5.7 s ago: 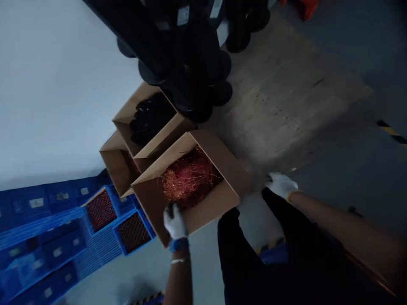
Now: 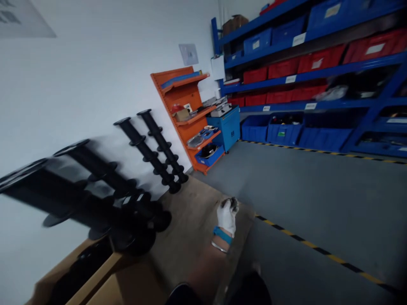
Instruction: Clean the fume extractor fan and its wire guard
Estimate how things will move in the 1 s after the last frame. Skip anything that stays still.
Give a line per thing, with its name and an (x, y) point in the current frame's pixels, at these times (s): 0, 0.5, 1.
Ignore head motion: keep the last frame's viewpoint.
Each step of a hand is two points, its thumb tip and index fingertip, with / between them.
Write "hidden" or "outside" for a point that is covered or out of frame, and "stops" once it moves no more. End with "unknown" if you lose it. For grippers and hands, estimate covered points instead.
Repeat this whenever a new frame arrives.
left hand: (239, 198)/(237, 206) (345, 170)/(340, 176) (367, 128)/(359, 136)

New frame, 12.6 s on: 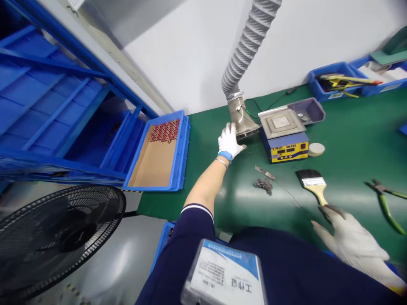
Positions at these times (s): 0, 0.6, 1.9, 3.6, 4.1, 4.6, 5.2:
fume extractor fan with metal hood and grey hose: (242, 123) (230, 104) (227, 81) (222, 103) (222, 90) (221, 89) (232, 78)
round wire fan guard: hidden (222, 143) (221, 112) (216, 128) (222, 118) (225, 121) (219, 120)
small flat metal scraper: (265, 173) (265, 173) hidden (262, 171) (252, 119) (244, 102) (239, 100)
left hand: (245, 147)/(234, 124) (227, 124)/(219, 119) (228, 90)/(218, 84) (223, 110)/(213, 105) (225, 97)/(219, 91) (230, 99)/(223, 98) (224, 98)/(216, 97)
right hand: (317, 220)/(319, 209) (267, 184)/(265, 175) (221, 127)/(225, 116) (270, 174)/(268, 175) (256, 130)/(261, 120) (248, 111)/(248, 105) (238, 111)/(238, 103)

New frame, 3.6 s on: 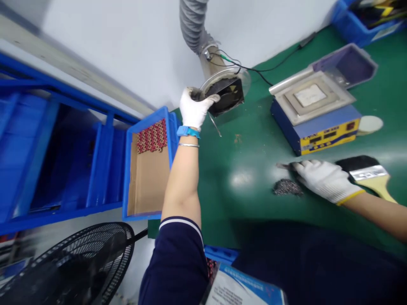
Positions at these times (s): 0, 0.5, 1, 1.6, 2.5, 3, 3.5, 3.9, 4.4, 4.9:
fume extractor fan with metal hood and grey hose: (224, 90) (227, 69) (231, 68) (224, 74) (221, 79) (222, 85) (225, 87) (228, 84) (225, 88) (228, 88)
round wire fan guard: (214, 124) (220, 108) (226, 112) (217, 113) (215, 116) (216, 120) (218, 124) stops
small flat metal scraper: (286, 167) (267, 100) (250, 75) (239, 76) (236, 83) (236, 88) (243, 92) (234, 104) (242, 93) (246, 87)
left hand: (218, 96)/(202, 92) (218, 74)/(207, 66) (227, 76)/(215, 77) (217, 77)/(205, 78) (211, 81)/(200, 83) (212, 90)/(196, 95) (216, 95)/(200, 97) (220, 92)/(206, 93) (218, 95)/(202, 97) (219, 96)/(201, 98)
right hand: (297, 170)/(293, 169) (275, 116)/(278, 99) (258, 89)/(254, 78) (241, 92)/(239, 80) (240, 97)/(237, 88) (243, 98)/(239, 92) (249, 103)/(246, 96) (243, 112)/(239, 106) (249, 101)/(246, 94) (255, 96)/(249, 93)

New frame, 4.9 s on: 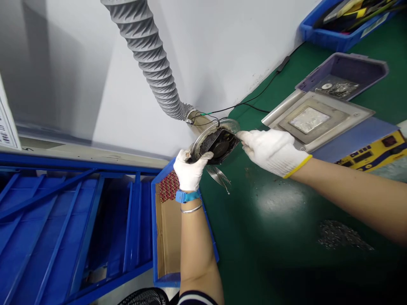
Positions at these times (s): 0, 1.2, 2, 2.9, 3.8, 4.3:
round wire fan guard: (219, 177) (223, 177) (226, 179) (233, 178) (225, 177) (226, 177)
left hand: (211, 153)/(196, 158) (214, 153)/(198, 160) (215, 154)/(199, 163) (222, 151)/(208, 161) (213, 150)/(200, 159) (213, 150)/(200, 160)
right hand: (245, 143)/(241, 137) (243, 145)/(245, 145) (243, 147)/(243, 143) (241, 148)/(242, 143) (243, 142)/(242, 137) (241, 141)/(241, 137)

